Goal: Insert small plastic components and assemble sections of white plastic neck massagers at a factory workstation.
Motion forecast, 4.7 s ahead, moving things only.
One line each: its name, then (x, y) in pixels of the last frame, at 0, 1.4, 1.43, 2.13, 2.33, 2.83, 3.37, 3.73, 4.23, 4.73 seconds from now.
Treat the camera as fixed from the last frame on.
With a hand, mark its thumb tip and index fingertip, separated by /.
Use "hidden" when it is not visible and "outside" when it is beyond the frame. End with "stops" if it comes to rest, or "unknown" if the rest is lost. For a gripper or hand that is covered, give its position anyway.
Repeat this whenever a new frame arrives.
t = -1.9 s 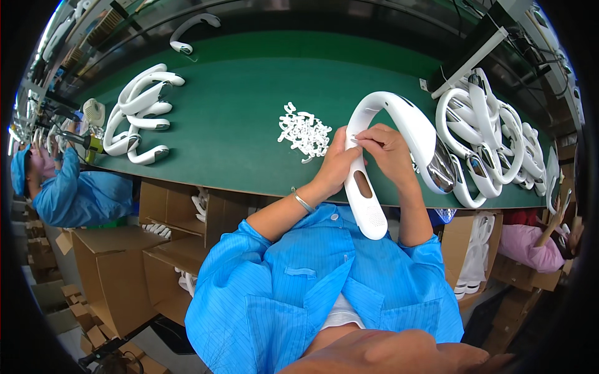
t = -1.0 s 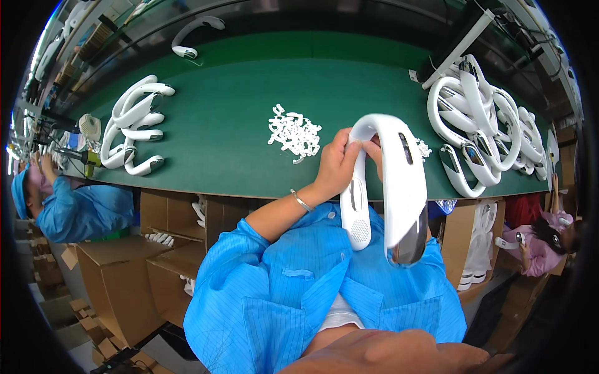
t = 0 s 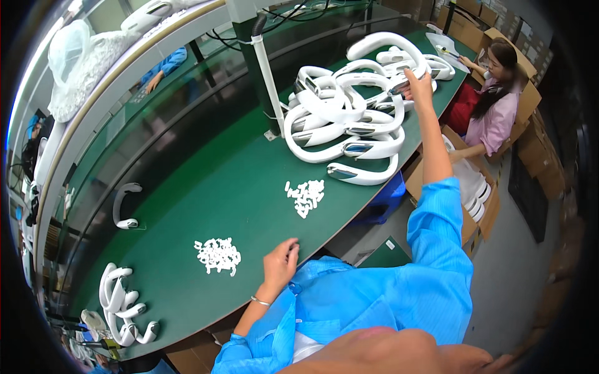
white neck massager: (393, 49) (443, 71) stops
white neck massager: (124, 204) (124, 204) (124, 204) (124, 204) (148, 177) (150, 184) (205, 224) (258, 215) (271, 219) (270, 220)
left hand: (296, 249)/(295, 241) (206, 246)/(206, 240) (186, 238)/(183, 231) (138, 199)/(130, 203) (145, 188)/(142, 193) (149, 202)/(150, 203) (217, 242)/(223, 236) (268, 240)/(270, 233) (287, 237)/(281, 220) (283, 233)/(278, 219)
right hand: (404, 69)/(410, 75) (324, 198)/(319, 197) (324, 198)/(319, 197) (326, 198)/(320, 198) (326, 198)/(320, 198) (327, 195)/(322, 195) (331, 187)/(321, 178) (323, 185)/(317, 179) (291, 207)/(286, 202) (289, 212)/(282, 206)

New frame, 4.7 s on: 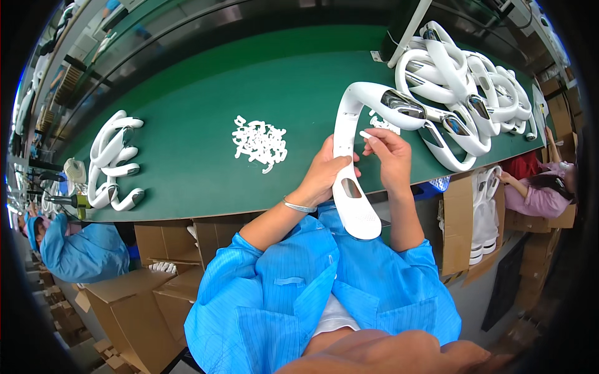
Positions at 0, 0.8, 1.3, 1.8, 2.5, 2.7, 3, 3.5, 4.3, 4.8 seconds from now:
white neck massager: (356, 136) (371, 142) (364, 173) (357, 151) (338, 130) (349, 120) (378, 82) (410, 92) (395, 130) (455, 110)
small white plastic insert: hidden hidden hidden hidden hidden (399, 116) (358, 100) hidden hidden hidden
left hand: (350, 156)/(350, 138) (358, 159)/(360, 149) (351, 152)/(351, 145) (349, 153)/(360, 156) (335, 141)/(333, 129) (339, 126)/(336, 114) (354, 108)/(352, 98) (376, 102)/(374, 105) (373, 100)/(381, 96) (429, 101)/(431, 105)
right hand: (371, 138)/(367, 129) (369, 133)/(370, 128) (370, 141)/(368, 126) (361, 133)/(357, 124) (378, 100)/(375, 102) (364, 106)/(355, 103) (364, 101)/(358, 100) (383, 106)/(384, 96) (408, 116)/(394, 104) (426, 116)/(426, 96)

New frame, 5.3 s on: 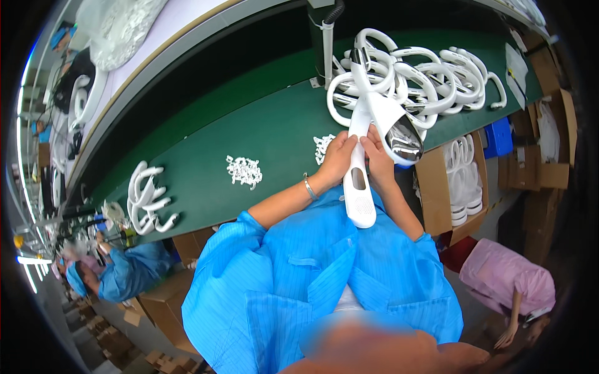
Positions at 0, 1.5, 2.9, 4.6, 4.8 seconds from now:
white neck massager: (373, 140) (327, 123) (503, 160) (311, 199) (309, 193)
left hand: (356, 137)/(362, 141) (373, 133)/(385, 128) (489, 167)/(491, 143) (321, 194)/(315, 186) (320, 189)/(314, 182)
right hand: (363, 144)/(367, 129) (364, 143)/(381, 113) (489, 163)/(489, 159) (283, 139)/(279, 143) (279, 128)/(276, 130)

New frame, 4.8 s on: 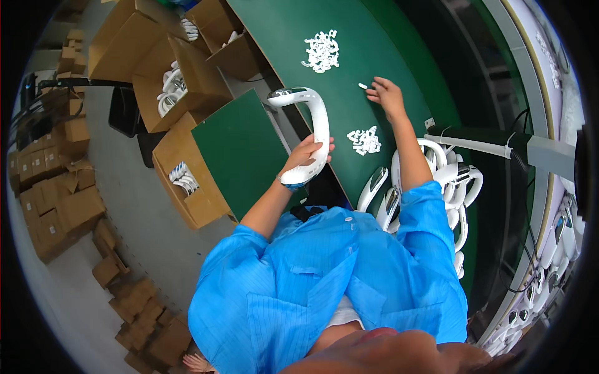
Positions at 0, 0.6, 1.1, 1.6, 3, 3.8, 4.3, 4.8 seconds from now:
white neck massager: (313, 131) (330, 128) (337, 135) (337, 143) (341, 137) (306, 136) (329, 92) (368, 131)
small white plastic insert: hidden hidden hidden hidden hidden (337, 48) (355, 78) (369, 132)
left hand: (321, 143)/(326, 134) (337, 141)/(342, 132) (343, 148)/(348, 136) (340, 147)/(342, 134) (337, 149)/(338, 137) (308, 144)/(308, 135) (327, 121)/(330, 115) (363, 151)/(363, 132)
right hand: (377, 87)/(373, 84) (378, 132)/(378, 128) (378, 132)/(376, 129) (379, 130)/(376, 127) (368, 126)/(366, 125) (338, 51)/(335, 44) (360, 78)/(355, 77) (377, 132)/(371, 131)

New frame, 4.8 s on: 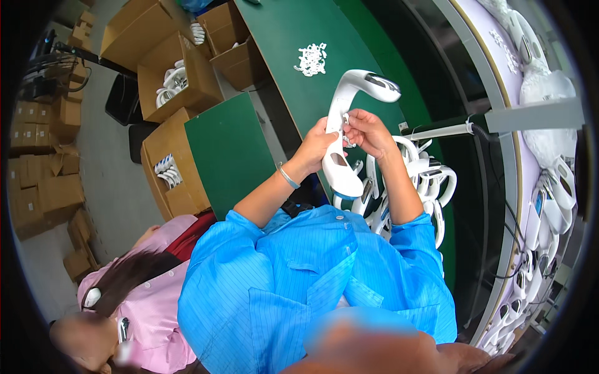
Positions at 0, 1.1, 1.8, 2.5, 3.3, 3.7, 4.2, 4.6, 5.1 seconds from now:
white neck massager: (344, 117) (390, 237) (408, 301) (333, 370) (284, 352) (259, 357) (225, 361) (242, 364) (266, 363)
small white plastic insert: (345, 117) (379, 241) (400, 290) (345, 354) hidden hidden hidden hidden hidden
left hand: (339, 132)/(340, 120) (368, 243)/(381, 218) (392, 293)/(409, 284) (341, 359)/(357, 356) (292, 358)/(291, 358) (255, 362)/(253, 360) (227, 366)/(227, 363) (240, 368)/(242, 366) (254, 365)/(256, 363)
right hand: (352, 118)/(347, 116) (389, 242)/(388, 239) (399, 296)/(404, 291) (342, 356)/(353, 357) (287, 357)/(291, 355) (252, 361)/(255, 359) (226, 358)/(229, 355) (240, 365)/(241, 360) (257, 361)/(256, 358)

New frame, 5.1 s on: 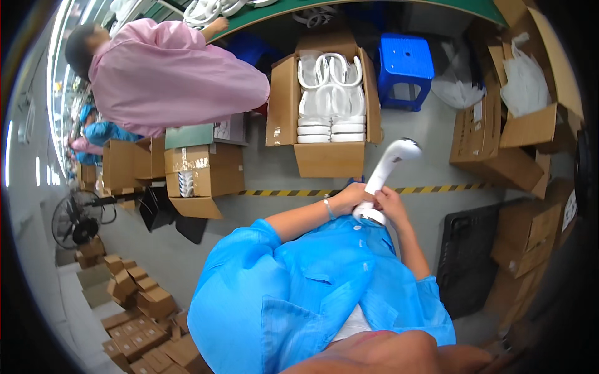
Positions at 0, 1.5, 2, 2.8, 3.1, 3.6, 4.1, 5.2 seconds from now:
white neck massager: (384, 175) (367, 160) (357, 158) (340, 49) (337, 9) (335, 7) (337, 3) (341, 7)
left hand: (376, 199)/(380, 195) (381, 173)/(382, 172) (371, 169)/(372, 166) (333, 47)/(331, 51) (331, 15)/(328, 18) (332, 15)/(331, 18) (333, 11)/(328, 19) (340, 16)/(336, 20)
right hand: (376, 191)/(372, 190) (394, 85)/(385, 77) (357, 99)/(354, 98) outside outside outside outside outside

